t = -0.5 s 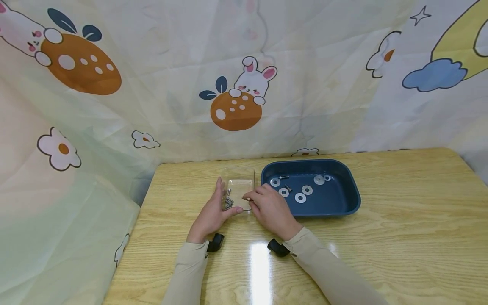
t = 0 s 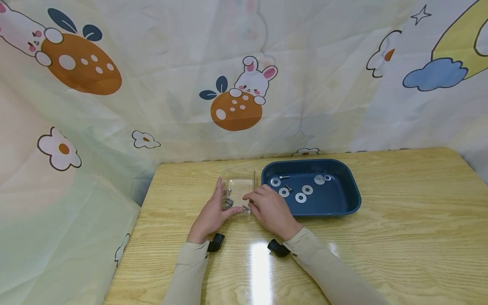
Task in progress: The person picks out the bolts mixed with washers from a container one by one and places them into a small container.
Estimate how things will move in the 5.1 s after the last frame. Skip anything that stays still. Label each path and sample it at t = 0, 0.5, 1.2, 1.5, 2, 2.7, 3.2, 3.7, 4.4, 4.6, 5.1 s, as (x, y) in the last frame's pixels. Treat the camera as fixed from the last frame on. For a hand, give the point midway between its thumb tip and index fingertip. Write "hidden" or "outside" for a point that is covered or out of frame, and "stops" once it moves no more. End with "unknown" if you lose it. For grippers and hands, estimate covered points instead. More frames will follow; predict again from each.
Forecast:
right hand: (248, 203) (249, 199) (260, 188) (265, 185) (272, 183) (279, 184) (281, 185) (284, 187) (292, 189) stops

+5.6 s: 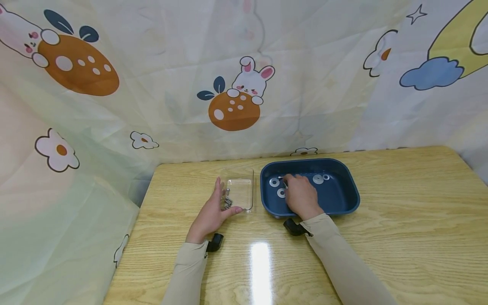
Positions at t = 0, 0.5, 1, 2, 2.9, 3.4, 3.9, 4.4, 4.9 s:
short dark metal bolt: (285, 183) (284, 183) (282, 182) (275, 180) (264, 187) (256, 190) (250, 193) (247, 197) (247, 198)
right hand: (287, 186) (285, 184) (282, 182) (275, 181) (262, 187) (254, 191) (249, 195) (246, 199) (246, 200)

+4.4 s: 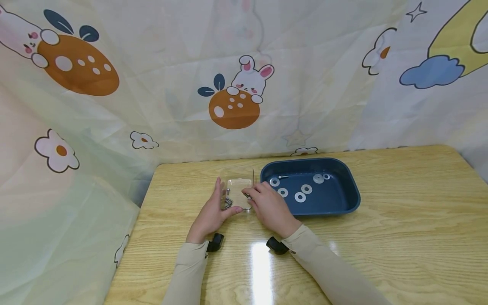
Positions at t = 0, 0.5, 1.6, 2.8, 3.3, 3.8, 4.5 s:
short dark metal bolt: (248, 196) (248, 197) (233, 196) stops
right hand: (246, 198) (246, 198) (252, 192) (270, 182) (275, 181) (277, 183) (281, 185)

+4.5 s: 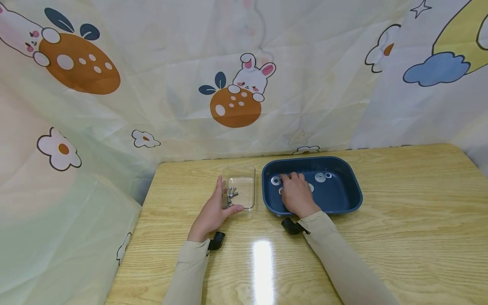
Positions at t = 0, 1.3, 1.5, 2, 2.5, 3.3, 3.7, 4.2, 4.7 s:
silver metal bolt: hidden (285, 187) (285, 186) (285, 185) (284, 184) (283, 182) (282, 181) (279, 179) (275, 179)

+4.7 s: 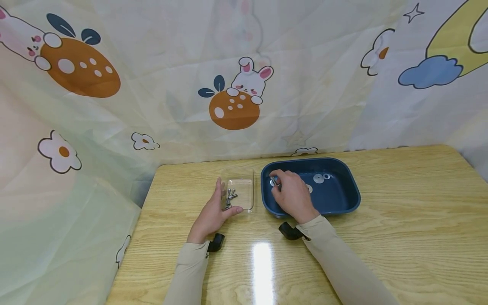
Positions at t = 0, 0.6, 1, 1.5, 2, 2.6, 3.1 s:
silver metal bolt: (274, 180) (268, 183) (262, 186) (255, 189) (251, 193) (249, 196) (247, 204)
right hand: (275, 182) (268, 185) (262, 186) (256, 191) (251, 194) (248, 198) (247, 199)

